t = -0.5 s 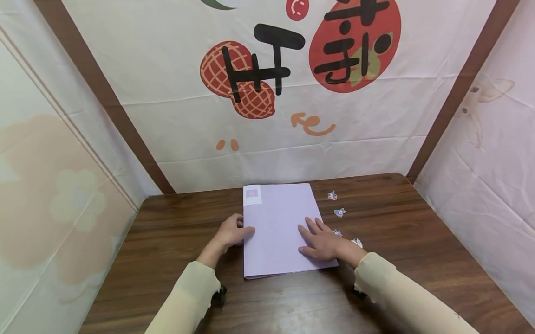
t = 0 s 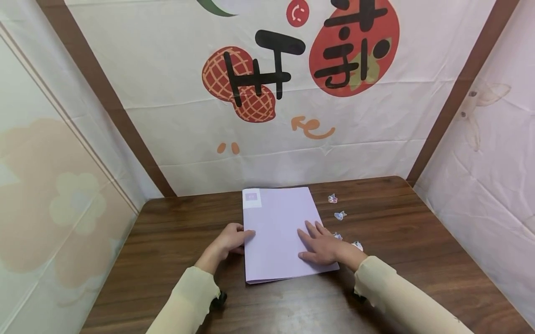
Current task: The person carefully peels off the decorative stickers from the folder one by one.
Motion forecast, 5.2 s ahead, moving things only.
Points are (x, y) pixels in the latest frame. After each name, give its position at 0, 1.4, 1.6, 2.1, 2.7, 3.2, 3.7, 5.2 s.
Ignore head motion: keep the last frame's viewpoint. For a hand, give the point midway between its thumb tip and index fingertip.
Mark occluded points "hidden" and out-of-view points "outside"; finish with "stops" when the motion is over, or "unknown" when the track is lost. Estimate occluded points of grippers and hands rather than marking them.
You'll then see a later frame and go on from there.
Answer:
lavender folder: (285, 233) (275, 230) (271, 228) (267, 233) (272, 222) (272, 215) (271, 219) (278, 235)
white cartoon sticker: hidden hidden hidden hidden (267, 183) (272, 178) (280, 184) (290, 209)
teal cartoon sticker: hidden hidden hidden hidden (247, 190) (251, 183) (256, 185) (268, 206)
left hand: (241, 233) (242, 214) (246, 209) (266, 206) (244, 229) (223, 233) (220, 229) (233, 246)
right hand: (288, 241) (246, 231) (245, 225) (265, 216) (280, 212) (286, 209) (291, 213) (301, 238)

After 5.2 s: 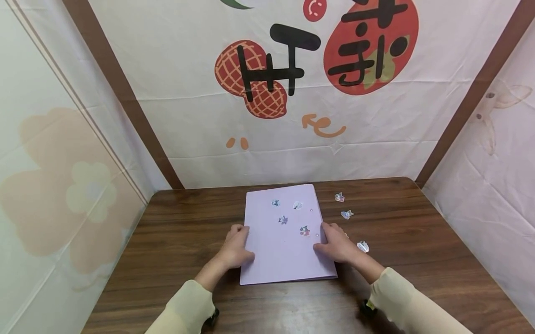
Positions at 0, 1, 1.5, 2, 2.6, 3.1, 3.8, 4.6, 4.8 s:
left hand: (240, 241) (264, 250) stops
right hand: (307, 235) (306, 232) (295, 216) (287, 208) stops

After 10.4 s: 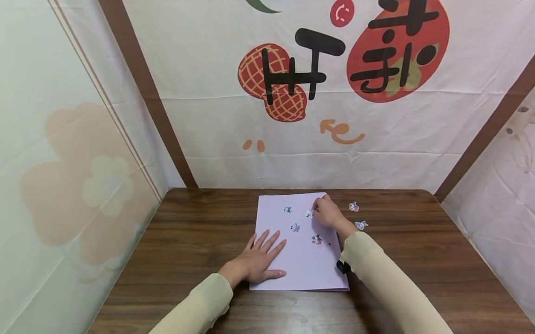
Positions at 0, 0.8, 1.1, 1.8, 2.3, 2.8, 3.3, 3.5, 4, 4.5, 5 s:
white cartoon sticker: (309, 214) (308, 215) (309, 214) (308, 215) (309, 215) (309, 215) (309, 215) (310, 212) (318, 210) (329, 220) (350, 240)
right hand: (303, 212) (303, 210) (303, 210) (303, 210) (303, 210) (304, 208) (304, 208) (304, 207) (309, 208) (321, 218) (340, 237)

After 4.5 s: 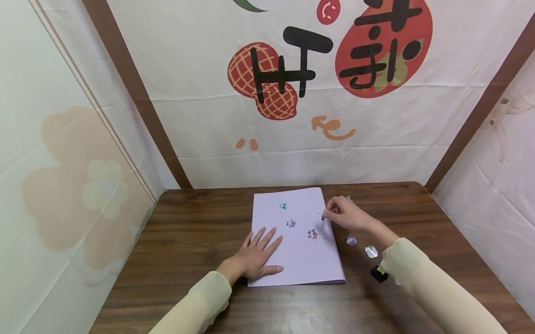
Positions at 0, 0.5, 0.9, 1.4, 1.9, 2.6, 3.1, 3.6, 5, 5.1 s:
white cartoon sticker: (323, 215) (343, 233) (352, 245) (359, 264) (362, 268) (362, 270) stops
right hand: (315, 213) (334, 231) (342, 244) (348, 262) (350, 267) (348, 260) (342, 246) (323, 228) (281, 208) (281, 208)

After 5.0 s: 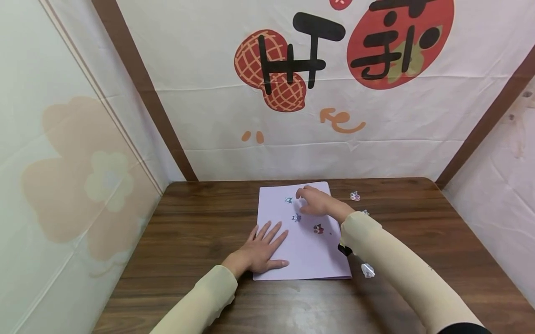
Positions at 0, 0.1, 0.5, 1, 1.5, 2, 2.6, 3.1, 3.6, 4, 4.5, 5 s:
right hand: (287, 203) (287, 202) (282, 200) (277, 200) stops

